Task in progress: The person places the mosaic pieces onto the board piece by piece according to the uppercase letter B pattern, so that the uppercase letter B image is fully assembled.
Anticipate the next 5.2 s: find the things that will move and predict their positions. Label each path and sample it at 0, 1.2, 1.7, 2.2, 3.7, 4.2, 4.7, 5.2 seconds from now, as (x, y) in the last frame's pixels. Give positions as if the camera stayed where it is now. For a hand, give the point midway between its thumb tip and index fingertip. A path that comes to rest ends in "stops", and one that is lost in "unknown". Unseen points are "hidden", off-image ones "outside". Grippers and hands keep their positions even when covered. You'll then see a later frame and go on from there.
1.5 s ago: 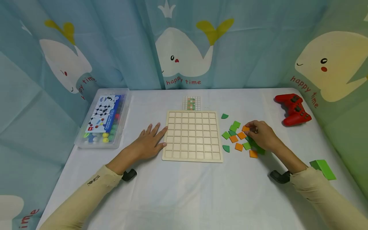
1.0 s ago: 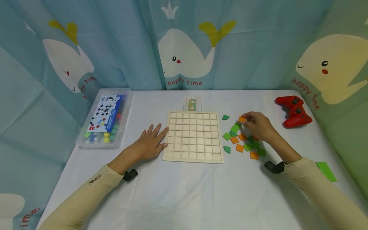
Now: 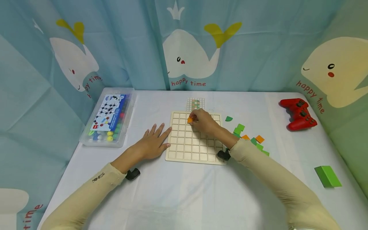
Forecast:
light green square tile: (241, 127) (241, 127) (242, 123) (242, 122) (201, 122) (195, 122) stops
right hand: (197, 122) (247, 121) (250, 123) (249, 122) (208, 122) (204, 124) (208, 121) (235, 119)

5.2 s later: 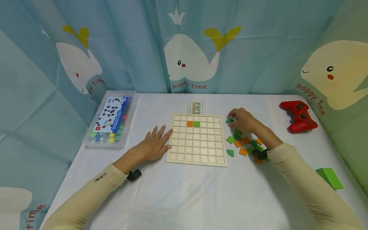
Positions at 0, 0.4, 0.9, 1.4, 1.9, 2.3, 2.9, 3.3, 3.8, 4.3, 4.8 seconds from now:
dark green quarter-circle tile: (229, 121) (228, 122) (229, 119) (228, 120) (213, 119) (205, 124) stops
light green square tile: (238, 134) (238, 134) (238, 134) (238, 134) (238, 134) (238, 134) (238, 134) (238, 134) (238, 131) (238, 128) (234, 125)
right hand: (235, 121) (235, 121) (237, 119) (235, 120) (221, 120) (212, 125) (212, 125) (235, 119) (246, 129) (245, 129) (241, 125)

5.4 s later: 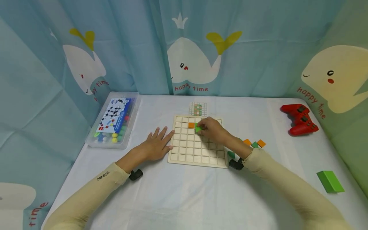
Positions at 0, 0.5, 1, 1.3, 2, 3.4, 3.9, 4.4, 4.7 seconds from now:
light green square tile: (198, 130) (190, 131) stops
orange square tile: (261, 143) (261, 143) (261, 143) (261, 143) (261, 143) (211, 129) (204, 132) stops
right hand: (206, 130) (199, 133) (209, 129) (241, 126) (271, 144) (219, 130) (212, 134) (226, 129) (248, 132)

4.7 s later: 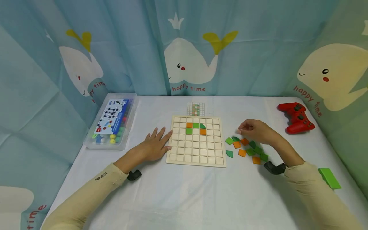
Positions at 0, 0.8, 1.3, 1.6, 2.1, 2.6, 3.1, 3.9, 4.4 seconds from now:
orange square tile: (244, 142) (244, 131) (235, 129) (213, 129) (190, 137) stops
right hand: (245, 132) (250, 132) (241, 129) (220, 130) (198, 138) (196, 139) (212, 133) (234, 138) (233, 137)

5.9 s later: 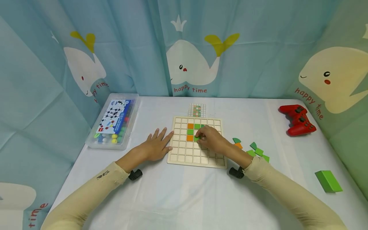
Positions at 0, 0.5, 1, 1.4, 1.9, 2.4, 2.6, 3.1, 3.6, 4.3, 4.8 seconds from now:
dark green quarter-circle tile: (230, 155) (230, 155) (230, 155) (230, 154) (231, 152) (229, 151) (230, 147) (209, 138) (204, 138) stops
right hand: (204, 140) (214, 137) (236, 149) (236, 156) (238, 153) (237, 153) (237, 148) (217, 139) (211, 140) (212, 139) (233, 131)

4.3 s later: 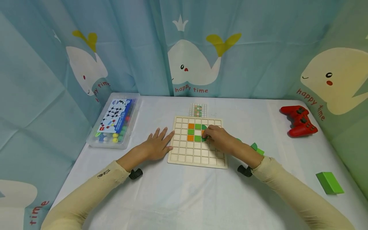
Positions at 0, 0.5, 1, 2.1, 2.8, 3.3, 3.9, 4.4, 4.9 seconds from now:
light green square tile: (260, 151) (260, 151) hidden (257, 150) (259, 143) (258, 143) (221, 138) (192, 143) (189, 144)
right hand: (212, 140) (234, 131) (253, 142) (264, 148) (268, 145) (267, 144) (230, 139) (201, 144) (198, 147)

